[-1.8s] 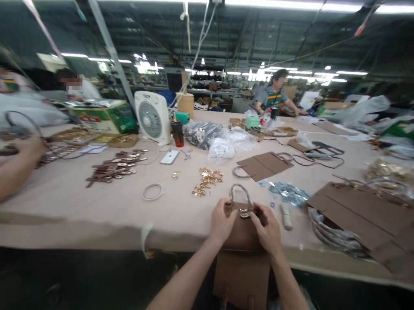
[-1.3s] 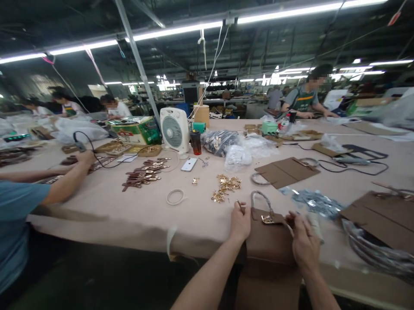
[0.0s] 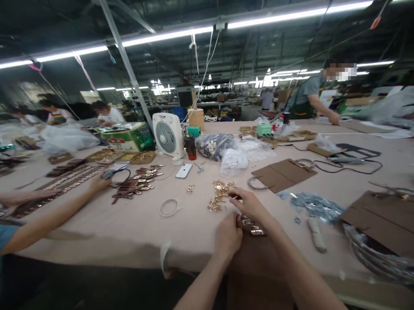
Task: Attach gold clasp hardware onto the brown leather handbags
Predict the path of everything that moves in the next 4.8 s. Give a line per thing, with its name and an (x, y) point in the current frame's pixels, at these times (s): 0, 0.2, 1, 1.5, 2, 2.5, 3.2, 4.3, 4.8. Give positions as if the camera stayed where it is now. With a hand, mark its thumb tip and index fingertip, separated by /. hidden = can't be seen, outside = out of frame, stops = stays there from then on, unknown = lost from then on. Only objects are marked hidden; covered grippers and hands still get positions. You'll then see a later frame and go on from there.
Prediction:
brown leather handbag panel with handles and gold-tipped straps: (256, 267) (253, 268) (253, 249) (255, 258) (258, 267) (257, 265) (252, 264) (252, 269) (257, 269)
right hand: (232, 200)/(227, 196) (220, 212)/(215, 203) (222, 207)/(220, 199) (239, 197)/(233, 188) (244, 193)/(240, 186) (238, 191)/(236, 183) (230, 191)/(228, 184) (214, 204)/(212, 201) (241, 198)/(235, 189)

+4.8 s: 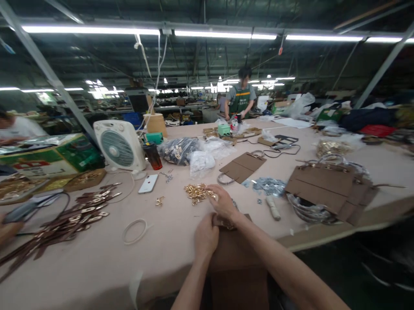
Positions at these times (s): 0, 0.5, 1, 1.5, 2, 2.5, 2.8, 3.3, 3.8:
brown leather handbag panel with handles and gold-tipped straps: (236, 257) (235, 257) (234, 240) (241, 237) (240, 230) stops
left hand: (213, 221)/(217, 217) (206, 211)/(208, 210) (211, 204)/(211, 207) (213, 207)/(215, 210) (215, 207)/(218, 210) (217, 206)/(219, 212) (219, 207)/(221, 213) (217, 206)/(219, 209) (215, 206)/(217, 209)
right hand: (212, 197)/(205, 189) (233, 226)/(232, 207) (254, 199)/(251, 199) (269, 182)/(264, 180) (252, 178)/(251, 176) (254, 184)/(252, 182) (234, 185)/(234, 181) (242, 176)/(238, 169) (267, 201)/(268, 194)

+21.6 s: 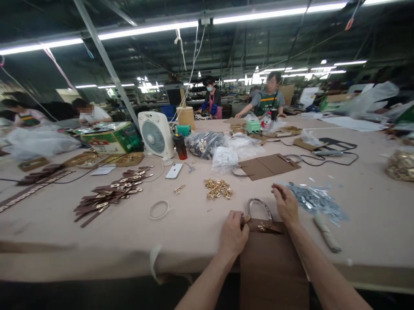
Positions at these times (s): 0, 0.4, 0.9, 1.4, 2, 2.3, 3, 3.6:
brown leather handbag panel with handles and gold-tipped straps: (270, 265) (264, 260) (263, 259) (261, 261) (265, 263) (265, 263) (263, 266) (256, 262)
small gold clasp: hidden hidden hidden hidden hidden (222, 195) (266, 184) (246, 215)
left hand: (245, 224)/(246, 218) (242, 221)/(247, 220) (242, 221)/(246, 222) (242, 221)/(245, 222) (242, 224)/(247, 219) (242, 224)/(247, 219) (243, 213)/(244, 209) (232, 208)/(234, 204)
right hand: (274, 190)/(272, 185) (226, 189)/(226, 184) (230, 185)/(230, 182) (233, 184)/(232, 181) (220, 199)/(219, 195) (220, 200)/(220, 197) (266, 187)/(267, 186) (250, 225)/(247, 220)

